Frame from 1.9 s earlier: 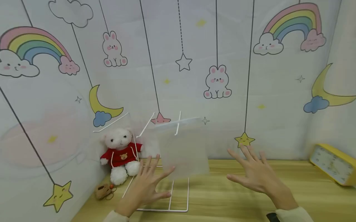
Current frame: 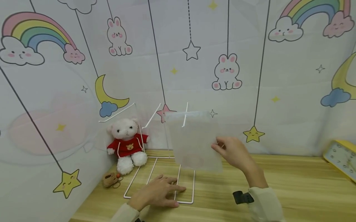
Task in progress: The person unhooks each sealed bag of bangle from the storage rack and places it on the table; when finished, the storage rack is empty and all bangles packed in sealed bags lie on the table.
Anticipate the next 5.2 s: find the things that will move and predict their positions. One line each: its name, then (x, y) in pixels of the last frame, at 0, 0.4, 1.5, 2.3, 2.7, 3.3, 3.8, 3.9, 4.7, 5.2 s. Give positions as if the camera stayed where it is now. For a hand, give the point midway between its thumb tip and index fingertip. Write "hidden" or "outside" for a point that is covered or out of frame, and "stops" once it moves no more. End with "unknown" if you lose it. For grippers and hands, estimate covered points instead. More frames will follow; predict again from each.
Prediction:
sealed bag with pale white bangle: (196, 141) (197, 141) (207, 140) (216, 143) (218, 144) (219, 145) (221, 147) (225, 146) (243, 141) (251, 142)
right hand: (210, 148) (212, 148) (218, 140) (224, 139) (225, 138) (228, 136) (235, 134) (237, 133) (256, 131) (265, 132)

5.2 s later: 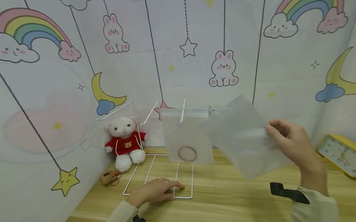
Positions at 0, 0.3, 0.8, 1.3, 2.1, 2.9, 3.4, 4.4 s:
sealed bag with pale white bangle: (247, 137) (254, 135) (256, 129) (246, 131) (238, 141) (233, 151) (233, 161) (222, 172)
right hand: (261, 127) (269, 125) (273, 123) (259, 124) (243, 127) (237, 137) (233, 144) (227, 160)

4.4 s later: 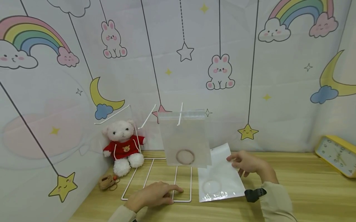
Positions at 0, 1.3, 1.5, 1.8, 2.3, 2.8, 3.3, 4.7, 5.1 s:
right hand: (225, 163) (225, 171) (225, 170) (225, 168) (226, 164) (219, 158) (214, 151) (196, 147) (200, 144)

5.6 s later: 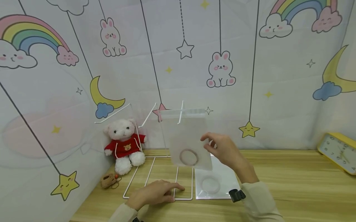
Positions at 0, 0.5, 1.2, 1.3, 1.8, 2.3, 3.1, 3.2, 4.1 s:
sealed bag with dark brown bangle: (188, 139) (189, 139) (191, 139) (191, 138) (193, 138) (201, 136) (210, 139) (211, 140) (214, 141)
right hand: (199, 143) (199, 143) (203, 140) (204, 139) (206, 138) (211, 133) (219, 130) (220, 131) (224, 130)

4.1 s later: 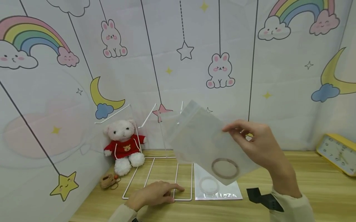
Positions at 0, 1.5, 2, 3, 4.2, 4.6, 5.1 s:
sealed bag with dark brown bangle: (214, 142) hidden (255, 138) (258, 157) (262, 164) (261, 169) (258, 171)
right hand: (223, 131) (263, 119) (262, 125) (262, 142) (266, 149) (266, 154) (269, 158)

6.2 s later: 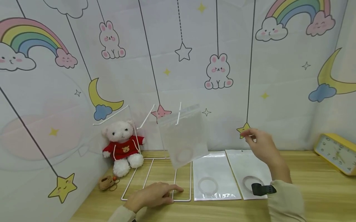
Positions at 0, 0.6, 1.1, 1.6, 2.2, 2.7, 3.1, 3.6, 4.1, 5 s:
sealed bag with light pink bangle: (183, 136) (183, 136) (183, 136) (184, 136) (188, 138) (202, 138) (208, 140) (211, 144) (214, 143) (227, 139)
right hand: (239, 136) (208, 144) (199, 147) (196, 147) (196, 143) (208, 137) (213, 134) (217, 134) (227, 131) (239, 127)

